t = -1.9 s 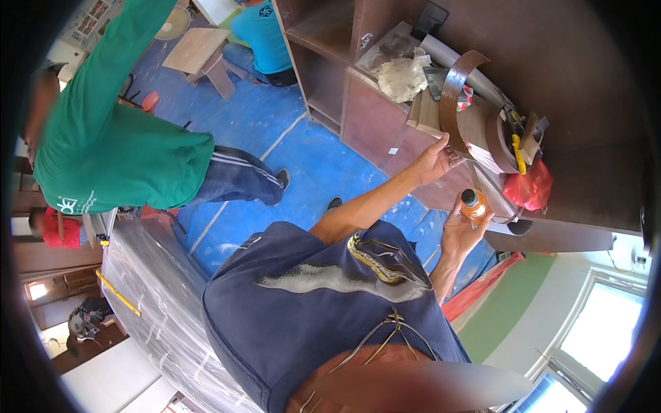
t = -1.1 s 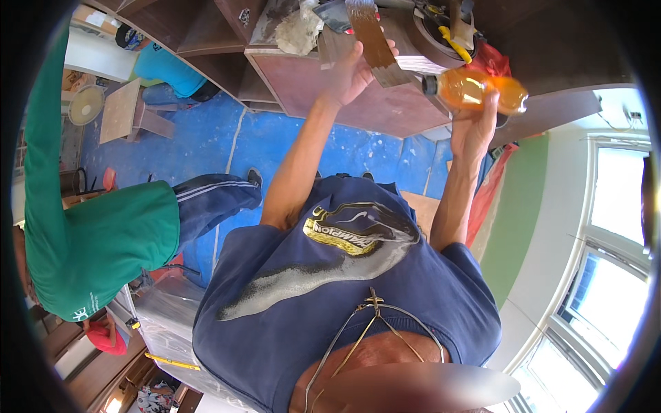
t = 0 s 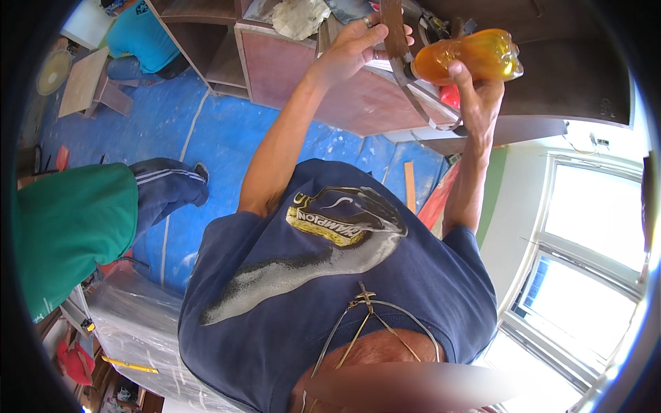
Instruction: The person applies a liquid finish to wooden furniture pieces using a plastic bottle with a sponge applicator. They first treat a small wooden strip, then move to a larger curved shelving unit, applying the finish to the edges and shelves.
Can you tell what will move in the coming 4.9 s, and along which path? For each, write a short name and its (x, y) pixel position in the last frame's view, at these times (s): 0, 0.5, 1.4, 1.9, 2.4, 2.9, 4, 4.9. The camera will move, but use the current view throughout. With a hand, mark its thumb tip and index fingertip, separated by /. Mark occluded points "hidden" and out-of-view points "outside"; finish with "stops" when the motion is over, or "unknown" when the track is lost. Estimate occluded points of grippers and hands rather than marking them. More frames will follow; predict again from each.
plastic bottle of amber liquid: (467, 59) (461, 41) (459, 36) (460, 31) (464, 51) (451, 52) (447, 62) (452, 71)
brown wood veneer strip: (393, 23) (394, 22) (386, 12) (386, 15) (389, 19) (394, 19) (395, 22) (393, 27)
left hand: (385, 27)/(401, 20) (383, 22)/(403, 23) (377, 9)/(398, 12) (375, 11)/(397, 14) (383, 25)/(398, 23) (385, 25)/(402, 19) (386, 34)/(401, 25) (385, 34)/(402, 24)
right hand: (450, 58)/(460, 42) (438, 48)/(446, 35) (435, 35)/(444, 23) (437, 35)/(447, 23) (444, 51)/(457, 40) (420, 57)/(434, 41) (418, 72)/(433, 46) (424, 80)/(443, 51)

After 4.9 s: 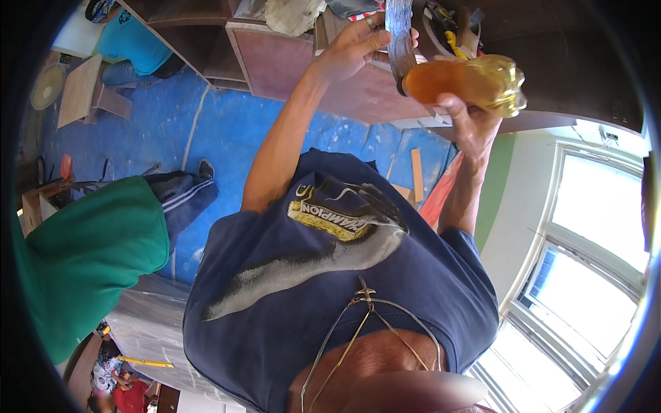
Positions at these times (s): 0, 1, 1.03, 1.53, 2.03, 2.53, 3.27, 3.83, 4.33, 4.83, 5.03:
plastic bottle of amber liquid: (464, 84) (464, 76) (461, 82) (457, 63) (461, 85) (460, 83) (487, 90) (467, 78) (472, 84) (463, 92) (436, 75)
brown wood veneer strip: (399, 27) (406, 30) (405, 28) (406, 27) (399, 27) (390, 24) (380, 18) (386, 25) (380, 23) outside outside
left hand: (390, 36)/(408, 23) (396, 42)/(413, 29) (395, 41)/(412, 28) (395, 39)/(411, 28) (389, 35)/(406, 22) (384, 33)/(398, 18) (370, 28)/(390, 15) (377, 36)/(399, 28) (372, 34)/(392, 24) (318, 26)/(345, 12) (303, 32)/(328, 17)
right hand: (434, 95)/(454, 60) (433, 89)/(452, 64) (431, 93)/(451, 64) (427, 81)/(447, 47) (433, 96)/(453, 65) (427, 90)/(451, 65) (469, 90)/(484, 74) (435, 85)/(453, 67) (453, 83)/(472, 69) (484, 97)/(466, 79) (462, 79)/(438, 64)

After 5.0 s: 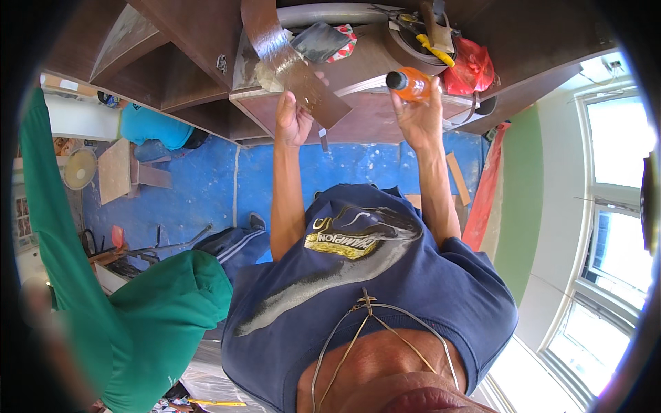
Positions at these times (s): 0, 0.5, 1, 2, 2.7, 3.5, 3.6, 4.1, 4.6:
plastic bottle of amber liquid: (412, 85) (377, 30) (382, 31) (388, 39) stops
brown wood veneer strip: (279, 56) (267, 66) (272, 63) (296, 56) (297, 51) (299, 30) (298, 28) stops
left hand: (285, 92)/(303, 69) (275, 110)/(297, 88) (280, 109)/(301, 86) (293, 103)/(319, 83) (293, 106)/(323, 82) (290, 87)/(323, 61) (290, 86)/(323, 60) (290, 75)/(316, 52) (299, 85)/(319, 55)
right hand: (440, 77)/(415, 71) (372, 28)/(360, 18) (389, 38)/(365, 21) (416, 121)/(384, 121) (414, 128)/(381, 128) (440, 149)/(408, 140) (443, 153)/(413, 143) (442, 155)/(427, 150) (458, 159)/(446, 161)

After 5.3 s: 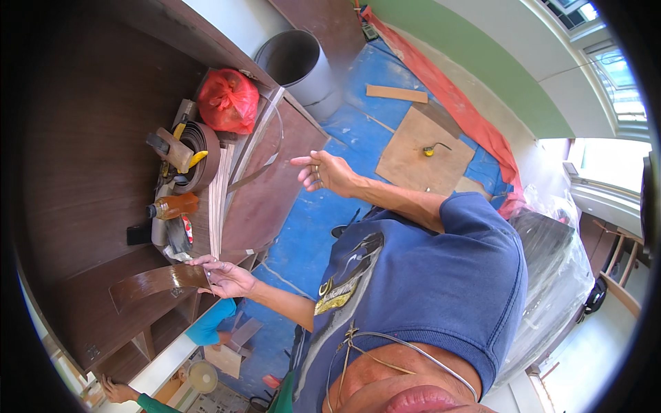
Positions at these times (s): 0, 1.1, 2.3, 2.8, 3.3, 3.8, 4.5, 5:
brown wood veneer strip: (159, 279) (161, 278) (164, 277) (166, 278) (168, 277) (170, 281) (193, 260) (213, 254)
left hand: (204, 291)/(188, 262) (206, 290)/(188, 261) (210, 289)/(191, 262) (210, 291)/(192, 264) (211, 291)/(194, 264) (215, 292)/(197, 267) (228, 273)/(216, 245) (252, 267)/(240, 236)
right hand: (311, 153)/(292, 164) (299, 158)/(287, 162) (294, 165)/(284, 172) (291, 168)/(282, 176) (289, 174)/(281, 182) (288, 178)/(280, 186) (295, 146)/(289, 155) (280, 165)/(279, 176)

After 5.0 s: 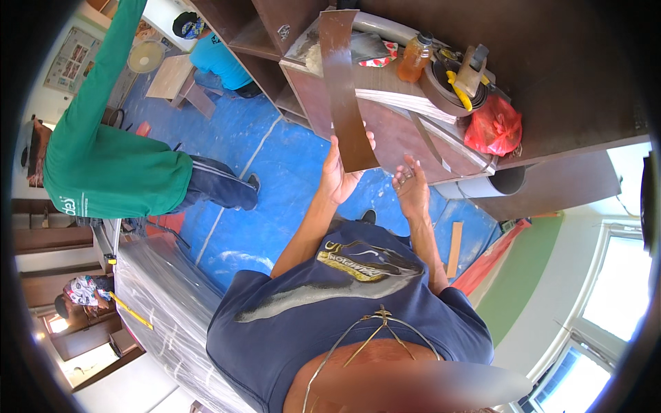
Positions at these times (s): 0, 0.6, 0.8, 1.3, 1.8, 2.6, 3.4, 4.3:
plastic bottle of amber liquid: (415, 59) (415, 59) (415, 59) (415, 59) (415, 59) (415, 59) (415, 59) (383, 49)
brown wood veneer strip: (342, 93) (348, 123) (344, 122) (306, 129) (308, 98) (309, 104) (270, 99) (299, 74)
left hand: (329, 137)/(360, 124) (315, 168)/(355, 162) (306, 164)/(347, 163) (263, 162)/(305, 163) (264, 151)/(294, 141) (302, 122)/(289, 97) (272, 110)/(260, 89) (296, 96)/(285, 77)
right hand: (419, 163)/(405, 158) (392, 86)/(367, 76) (385, 77)/(347, 73) (332, 104)/(304, 88) (328, 86)/(310, 70) (333, 105)/(321, 84) (425, 68)/(398, 44) (388, 44)/(395, 43)

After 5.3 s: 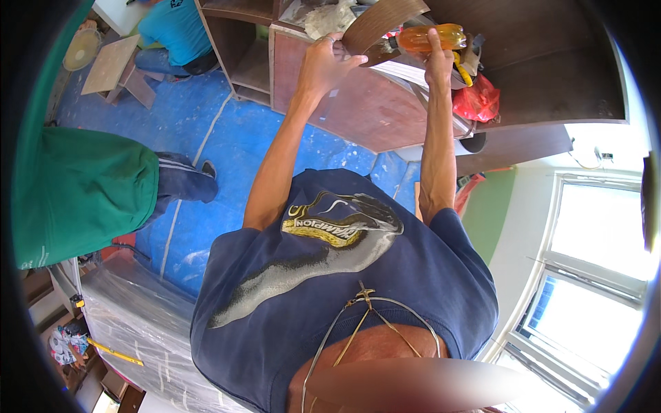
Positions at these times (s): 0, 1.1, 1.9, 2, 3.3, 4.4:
plastic bottle of amber liquid: (430, 39) (403, 31) (412, 28) (413, 28) (430, 42) (435, 55)
brown wood veneer strip: (366, 35) (364, 35) (355, 44) (354, 45) (363, 42) (353, 43)
left hand: (365, 61)/(340, 37) (359, 66)/(339, 45) (352, 77)/(330, 55) (352, 78)/(330, 55) (359, 70)/(339, 48) (349, 64)/(327, 45)
right hand: (429, 32)/(426, 31) (389, 30)/(410, 24) (391, 32)/(413, 28) (391, 33)/(413, 29) (417, 38)/(428, 34) (424, 48)/(427, 46)

